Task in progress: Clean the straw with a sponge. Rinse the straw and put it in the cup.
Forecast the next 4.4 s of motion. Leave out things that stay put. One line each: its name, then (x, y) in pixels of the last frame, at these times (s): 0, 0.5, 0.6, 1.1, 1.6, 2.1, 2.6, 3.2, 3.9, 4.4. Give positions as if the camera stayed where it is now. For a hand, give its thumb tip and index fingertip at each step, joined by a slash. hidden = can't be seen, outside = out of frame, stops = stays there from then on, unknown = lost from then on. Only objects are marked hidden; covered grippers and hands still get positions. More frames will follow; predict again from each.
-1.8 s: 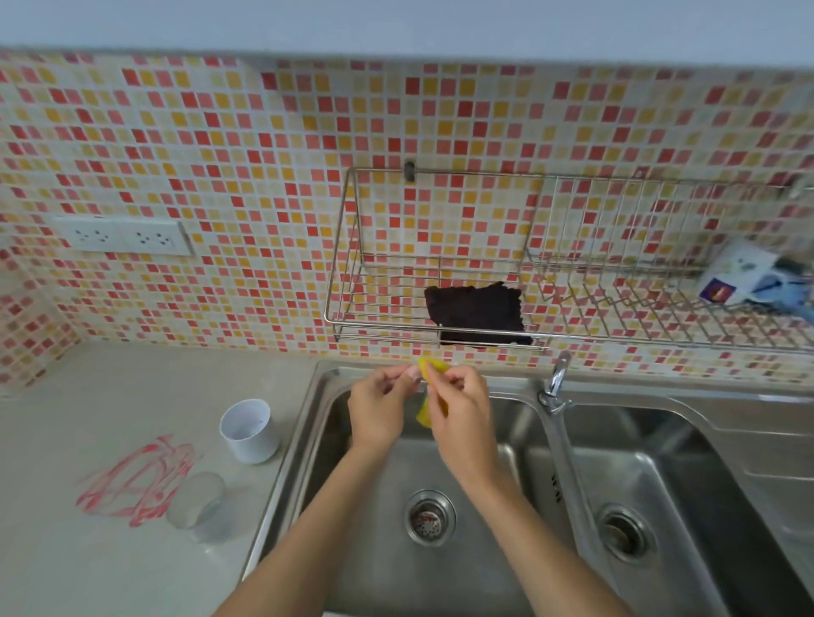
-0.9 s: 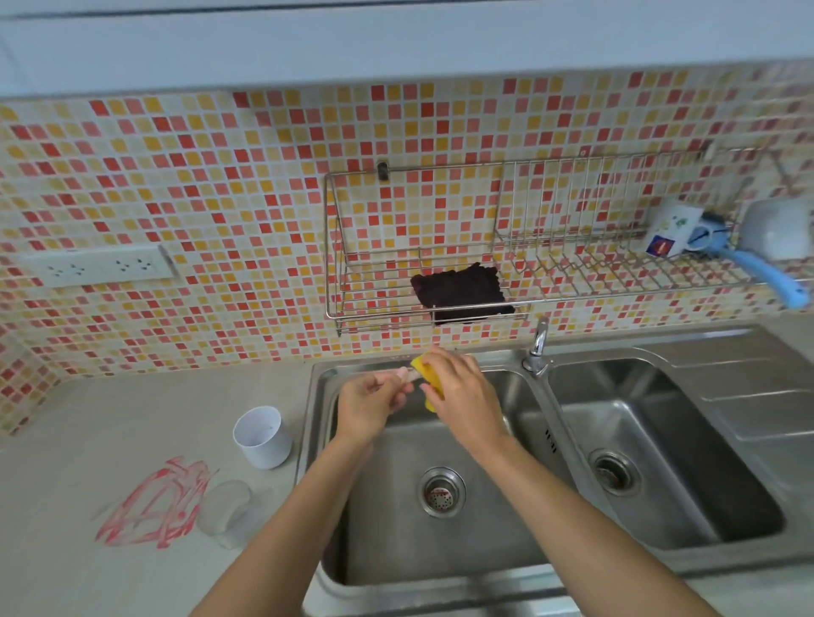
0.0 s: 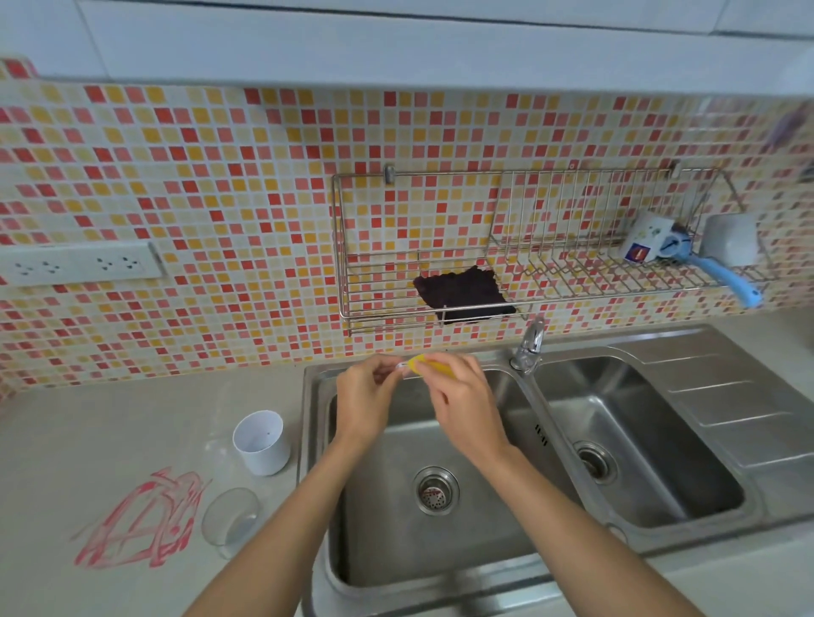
yellow and green sponge: (429, 365) (425, 359) (433, 355) (439, 365) (449, 354) (446, 354) (447, 357) (443, 343) (470, 376) (493, 388)
short white straw: (404, 368) (403, 361) (415, 361) (424, 370) (425, 359) (424, 362) (427, 362) (437, 358) (456, 363) (474, 373)
left hand: (409, 366)/(409, 360) (407, 359)/(407, 356) (408, 360)/(407, 360) (425, 382)/(424, 363) (423, 360)/(424, 352) (417, 362)/(421, 361) (422, 355)/(433, 364) (440, 358)/(439, 354) (442, 363)/(447, 368) (462, 372)/(467, 376)
right hand: (432, 380)/(418, 360) (426, 374)/(413, 353) (434, 370)/(428, 346) (444, 372)/(435, 355) (447, 363)/(443, 338) (442, 371)/(437, 347) (441, 373)/(436, 351) (457, 359)/(448, 344) (473, 375)/(470, 351) (495, 387)/(490, 367)

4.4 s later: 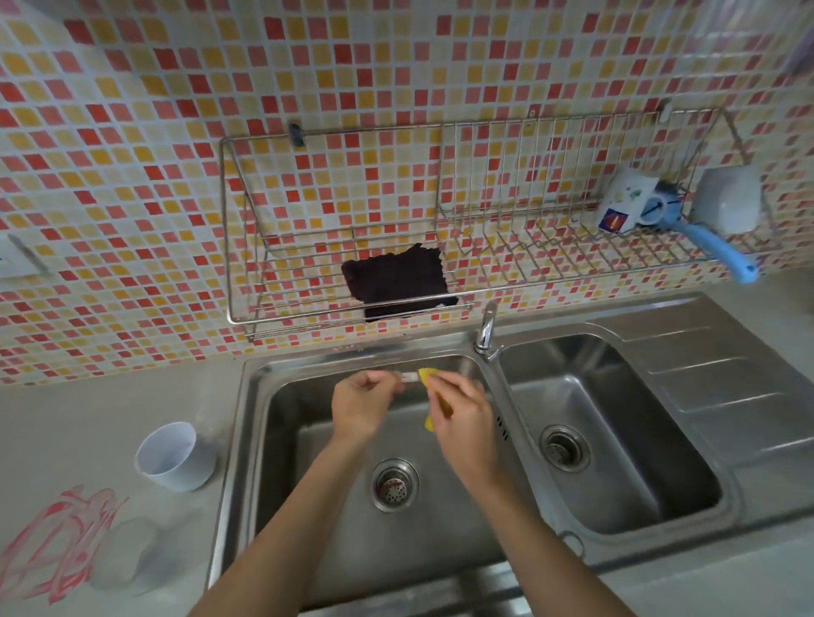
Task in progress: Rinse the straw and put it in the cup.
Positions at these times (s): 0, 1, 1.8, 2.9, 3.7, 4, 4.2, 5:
yellow and green sponge: (429, 394) (511, 375) (499, 405) (494, 405) (483, 433) (449, 424) (401, 375) (293, 284)
short white straw: (408, 377) (487, 368) (477, 372) (380, 421) (360, 458) (351, 455) (337, 447) (221, 450)
left hand: (394, 377)/(400, 381) (477, 361)/(476, 356) (468, 363)/(468, 354) (365, 412)/(360, 406) (362, 455)/(359, 450) (354, 458)/(350, 456) (327, 447)/(325, 444) (120, 399)/(124, 400)
right hand: (432, 393)/(426, 371) (513, 366)/(515, 348) (503, 387)/(488, 390) (489, 368)/(480, 370) (475, 414)/(474, 425) (455, 433)/(448, 431) (390, 371)/(398, 346) (281, 272)/(297, 296)

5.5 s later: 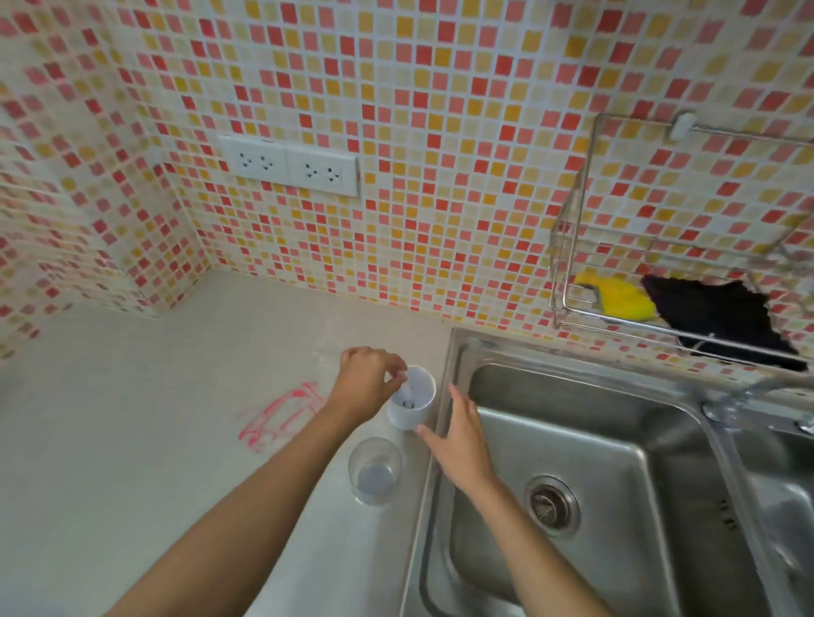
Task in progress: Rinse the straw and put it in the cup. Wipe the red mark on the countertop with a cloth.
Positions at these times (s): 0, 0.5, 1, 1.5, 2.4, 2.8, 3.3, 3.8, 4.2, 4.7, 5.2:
white plastic cup: (412, 397) (413, 396) (423, 408) (433, 448) (376, 455) (355, 449) (368, 458) (368, 456) (381, 466) stops
clear glass cup: (374, 471) (374, 471) (374, 471) (373, 467) (355, 472) (348, 477) hidden hidden hidden hidden hidden
dark cloth: (722, 319) (722, 319) (722, 319) (722, 319) (722, 319) (722, 319) (722, 319) (722, 319) (722, 319) (722, 319) (702, 308)
left hand: (404, 369)/(406, 366) (406, 373)/(407, 368) (332, 430)/(358, 383) (388, 499)/(364, 443) (393, 496)/(362, 433) (387, 491)/(359, 425) (387, 496)/(367, 436) (383, 504)/(361, 440) (338, 459)/(304, 415) (643, 370)/(624, 308) (664, 337)/(638, 274)
right hand: (415, 426)/(448, 384) (390, 424)/(415, 382) (412, 441)/(434, 389) (423, 487)/(448, 427) (380, 490)/(377, 412) (353, 473)/(345, 407) (381, 425)/(367, 424) (377, 423)/(369, 419) (457, 458)/(480, 420) (695, 328)/(749, 287) (694, 312)/(684, 294)

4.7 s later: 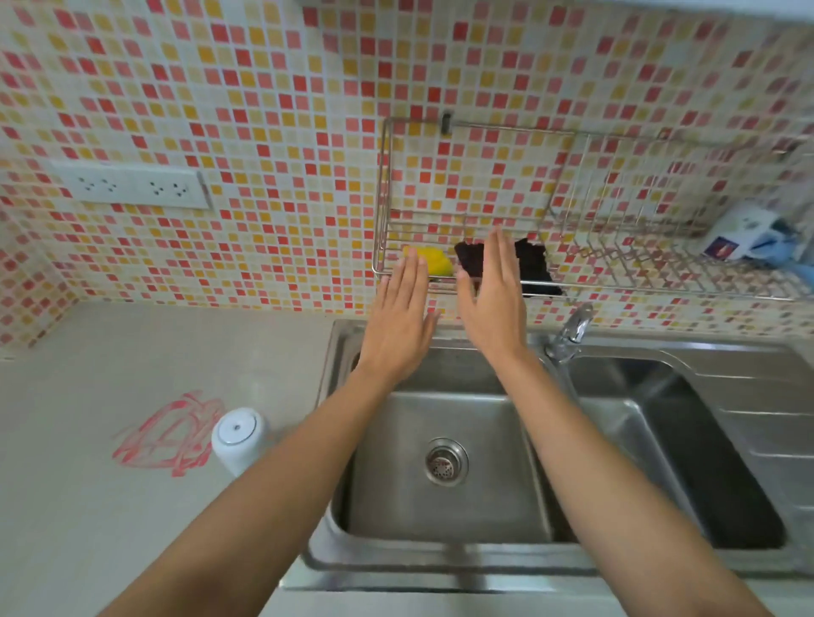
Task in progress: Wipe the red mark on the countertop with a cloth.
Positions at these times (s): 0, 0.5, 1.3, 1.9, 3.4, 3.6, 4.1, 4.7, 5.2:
white plastic cup: (242, 440) (242, 440) (242, 440) (250, 426) (33, 341) (56, 336) (74, 324) (47, 313) (70, 319)
clear glass cup: hidden hidden hidden hidden hidden hidden (94, 356) (77, 346) (100, 354)
dark cloth: (519, 265) (500, 260) (392, 366) (312, 471) (149, 481) (196, 381) (173, 404) (191, 361) (233, 409)
left hand: (438, 305)/(418, 260) (456, 279)/(430, 233) (288, 411)/(254, 370) (264, 457)/(247, 406) (64, 363)/(19, 326) (83, 354)/(43, 321) (97, 335)/(67, 310) (74, 327)/(35, 301) (95, 337)/(59, 312)
right hand: (464, 266)/(495, 230) (495, 262)/(491, 250) (401, 368)/(392, 354) (289, 465)/(305, 445) (89, 489)/(119, 454) (148, 378)/(169, 357) (128, 403)/(149, 381) (149, 361)/(168, 343) (185, 407)/(208, 381)

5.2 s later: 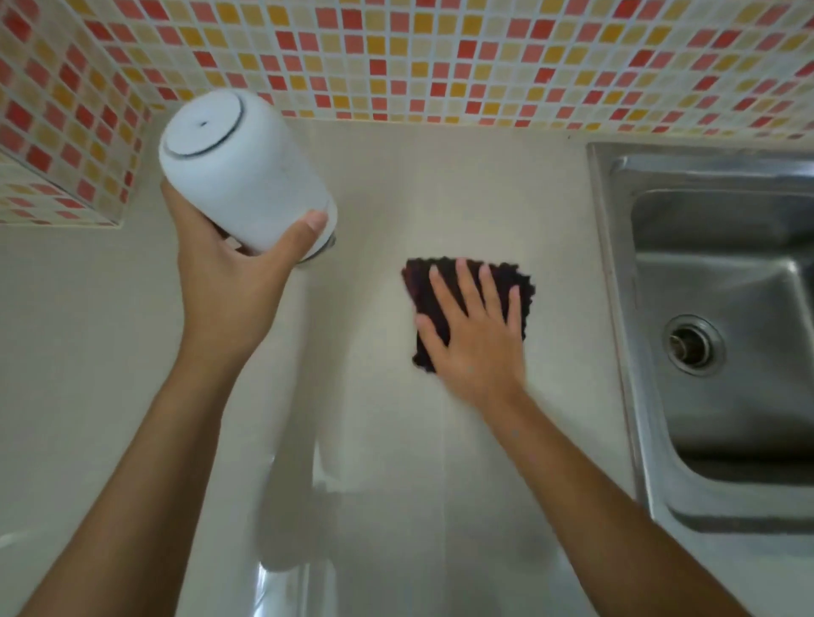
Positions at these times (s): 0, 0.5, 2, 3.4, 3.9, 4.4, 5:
white plastic cup: (247, 174) (220, 178) (304, 218) (316, 217) (384, 245) (476, 294) (483, 316)
clear glass cup: (323, 247) (298, 253) (370, 302) (380, 286) hidden hidden hidden
dark cloth: (468, 308) (459, 432) (398, 495) (476, 358) (558, 217) (558, 455) (555, 467)
left hand: (312, 214)/(210, 155) (285, 212)/(179, 158) (372, 261)/(268, 196) (382, 248)/(284, 185) (439, 288)/(356, 219) (522, 338)/(446, 267) (499, 378)/(431, 335)
right hand: (424, 315)/(438, 270) (415, 461)/(420, 399) (363, 531)/(365, 463) (442, 369)/(457, 319) (526, 221)/(544, 189) (522, 476)/(536, 417) (569, 460)/(568, 410)

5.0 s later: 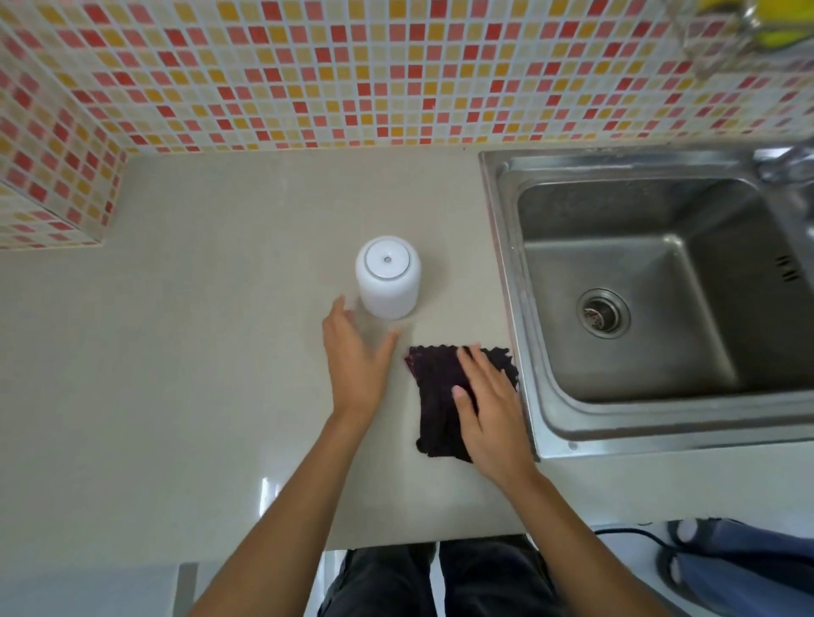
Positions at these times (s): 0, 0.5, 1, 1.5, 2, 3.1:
dark cloth: (455, 397) (460, 405) (660, 294) outside outside outside
left hand: (402, 328)/(350, 301) (432, 353)/(422, 360) (636, 263)/(625, 271) outside outside outside
right hand: (458, 385)/(459, 349) (494, 375)/(499, 370) (717, 285)/(735, 277) outside outside outside

